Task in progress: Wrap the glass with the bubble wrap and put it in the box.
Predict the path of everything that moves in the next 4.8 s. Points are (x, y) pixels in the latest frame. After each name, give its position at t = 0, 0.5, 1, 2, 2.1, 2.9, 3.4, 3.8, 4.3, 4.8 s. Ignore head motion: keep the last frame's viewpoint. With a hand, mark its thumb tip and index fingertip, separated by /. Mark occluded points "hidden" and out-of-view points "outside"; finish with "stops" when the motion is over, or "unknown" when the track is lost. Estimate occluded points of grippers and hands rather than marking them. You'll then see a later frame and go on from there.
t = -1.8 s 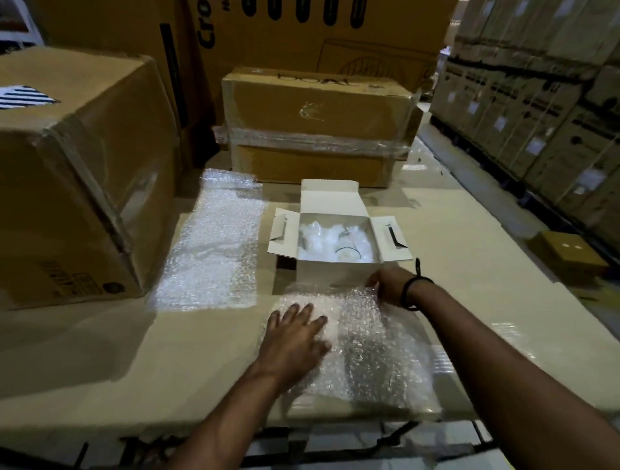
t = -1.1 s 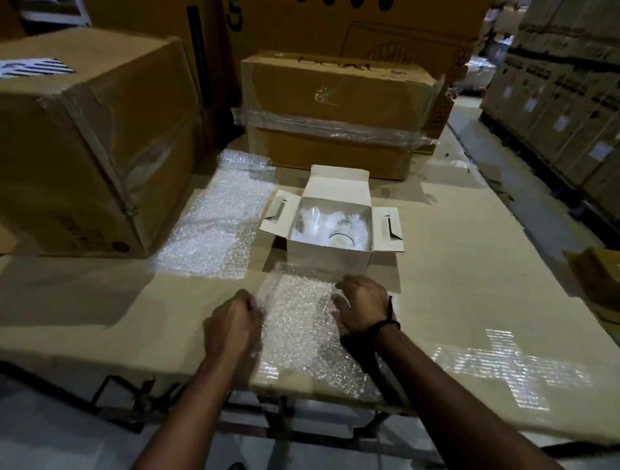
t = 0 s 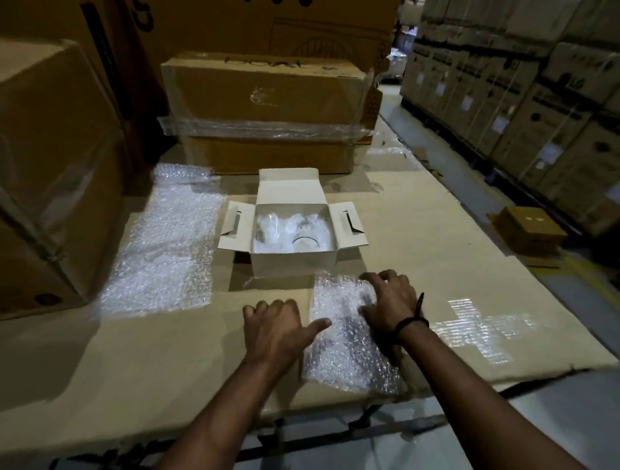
clear bubble wrap sheet: (347, 334) (297, 313) (270, 301) (276, 311) (276, 310) (256, 218) (262, 228) (259, 228) (259, 233) (260, 240)
left hand: (329, 317)/(296, 324) (284, 291)/(281, 272) (223, 294)/(239, 278) (257, 324)/(259, 301) (252, 318)/(254, 305) (233, 200)/(247, 198) (262, 214)/(266, 212) (261, 212)/(259, 209) (261, 216)/(257, 212) (262, 228)/(259, 214)
right hand: (361, 308)/(362, 276) (327, 281)/(314, 268) (314, 265)/(302, 263) (307, 320)/(300, 293) (306, 318)/(295, 289) (274, 243)/(259, 232) (260, 244)/(263, 253) (258, 243)/(254, 238) (273, 242)/(252, 241) (286, 249)/(266, 251)

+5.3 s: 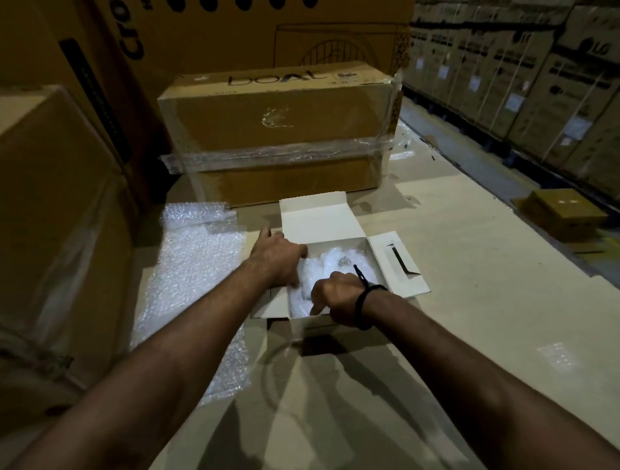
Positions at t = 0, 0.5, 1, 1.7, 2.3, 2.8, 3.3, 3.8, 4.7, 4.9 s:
left hand: (302, 283)/(306, 253) (309, 298)/(289, 276) (320, 310)/(293, 288) (323, 307)/(296, 292) (344, 299)/(323, 313) (332, 302)/(320, 309) (314, 310)/(290, 262) (334, 304)/(297, 260) (200, 358)/(195, 366) (186, 342)/(189, 351)
right hand: (338, 306)/(309, 311) (341, 301)/(318, 313) (326, 291)/(331, 267) (337, 262)/(330, 258) (336, 246)/(318, 254) (331, 254)/(293, 262) (367, 292)/(363, 272) (361, 306)/(369, 270) (250, 372)/(257, 343) (249, 372)/(258, 344)

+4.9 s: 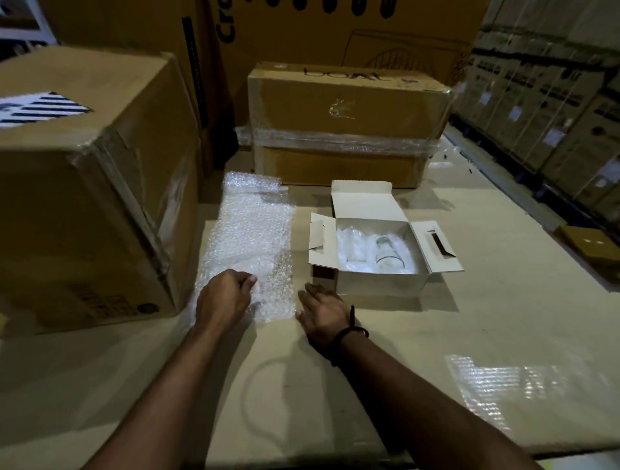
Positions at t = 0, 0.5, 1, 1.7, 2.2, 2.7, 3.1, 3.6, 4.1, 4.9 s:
clear bubble wrap sheet: (247, 252) (245, 257) (243, 284) (313, 322) (368, 337) (383, 350) (415, 358) (459, 360) (460, 352) (431, 346)
left hand: (250, 277)/(249, 286) (252, 294)/(245, 308) (260, 302)/(256, 299) (252, 285)/(260, 305) (257, 315)/(239, 313) (282, 334)/(284, 328) (322, 342)/(319, 330) (449, 374)/(414, 336) (406, 331)/(375, 337) (362, 323)/(375, 319)
right hand: (297, 311)/(302, 295) (298, 310)/(303, 292) (324, 275)/(319, 290) (350, 293)/(331, 288) (392, 311)/(402, 318) (410, 302)/(417, 298) (402, 347)/(395, 322) (411, 318)/(408, 298) (474, 329)/(471, 310) (444, 336)/(448, 309)

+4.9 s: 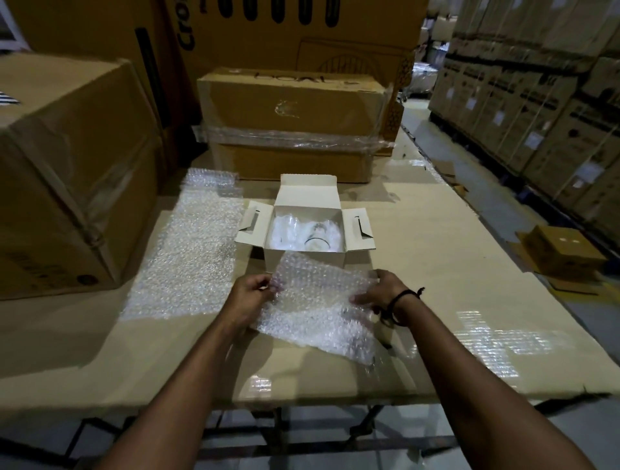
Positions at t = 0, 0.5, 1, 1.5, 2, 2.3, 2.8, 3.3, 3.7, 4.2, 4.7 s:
clear bubble wrap sheet: (318, 305) (286, 287) (300, 239) (304, 225) (310, 230) (310, 231) (309, 232) (306, 229) (305, 227) stops
left hand: (273, 292)/(282, 287) (240, 270)/(239, 270) (250, 226)/(250, 229) (263, 216)/(257, 213) (281, 215)/(294, 207) (290, 210)/(305, 207) (275, 210)/(285, 208) (273, 217)/(272, 218) (280, 224)/(270, 223) (296, 246)/(275, 240) (274, 245)/(277, 242)
right hand: (349, 305)/(363, 284) (331, 278)/(330, 276) (349, 228)/(360, 220) (334, 212)/(340, 201) (338, 215)/(323, 212) (334, 208)/(319, 209) (343, 218)/(335, 217) (342, 227)/(345, 232) (336, 238)/(340, 229) (320, 247)/(334, 227) (316, 254)/(333, 238)

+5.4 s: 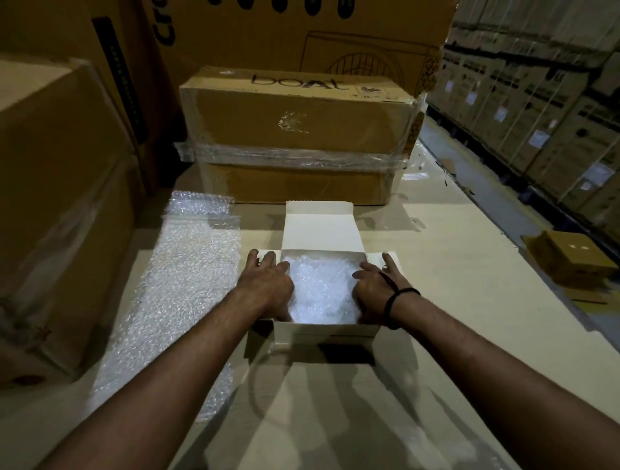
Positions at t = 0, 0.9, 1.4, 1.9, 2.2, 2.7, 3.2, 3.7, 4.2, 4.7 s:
clear bubble wrap sheet: (174, 298) (174, 298) (174, 298) (174, 298) (174, 298) (174, 298) (178, 312) (182, 328) (230, 373) (274, 399)
left hand: (294, 321)/(284, 299) (286, 314)/(282, 291) (297, 317)/(308, 254) (301, 314)/(301, 250) (306, 316)/(298, 258) (325, 309)/(300, 284) (175, 366)/(171, 360) (174, 372)/(160, 390) (187, 349)/(191, 340) (242, 397)/(244, 392)
right hand: (360, 315)/(361, 305) (368, 319)/(362, 276) (364, 316)/(329, 254) (371, 317)/(355, 270) (376, 306)/(371, 289) (332, 315)/(325, 291) (279, 358)/(282, 348) (219, 383)/(230, 382) (308, 388)/(304, 392) (379, 384)/(371, 361)

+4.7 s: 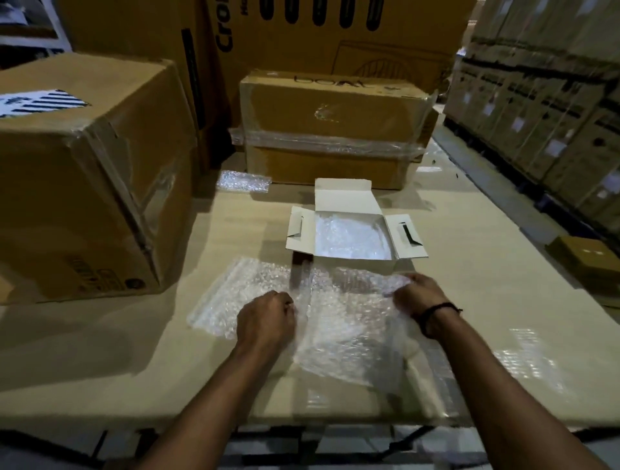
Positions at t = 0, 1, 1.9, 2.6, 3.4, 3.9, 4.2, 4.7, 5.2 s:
clear bubble wrap sheet: (310, 315) (350, 329) (270, 335) (285, 333) (291, 323) (305, 329) (305, 323) (331, 281) (348, 241)
left hand: (289, 303)/(289, 304) (290, 336)/(273, 311) (211, 311)/(215, 304) (238, 322)/(245, 303) (250, 343)/(233, 277) (248, 316)/(240, 308) (248, 299)/(244, 280) (276, 252)/(266, 228) (314, 198)/(308, 181)
right hand: (393, 301)/(387, 288) (434, 289)/(420, 265) (259, 294)/(270, 274) (318, 306)/(342, 290) (319, 297)/(309, 275) (352, 300)/(341, 284) (349, 290)/(356, 279) (379, 261)/(380, 252) (408, 228)/(401, 198)

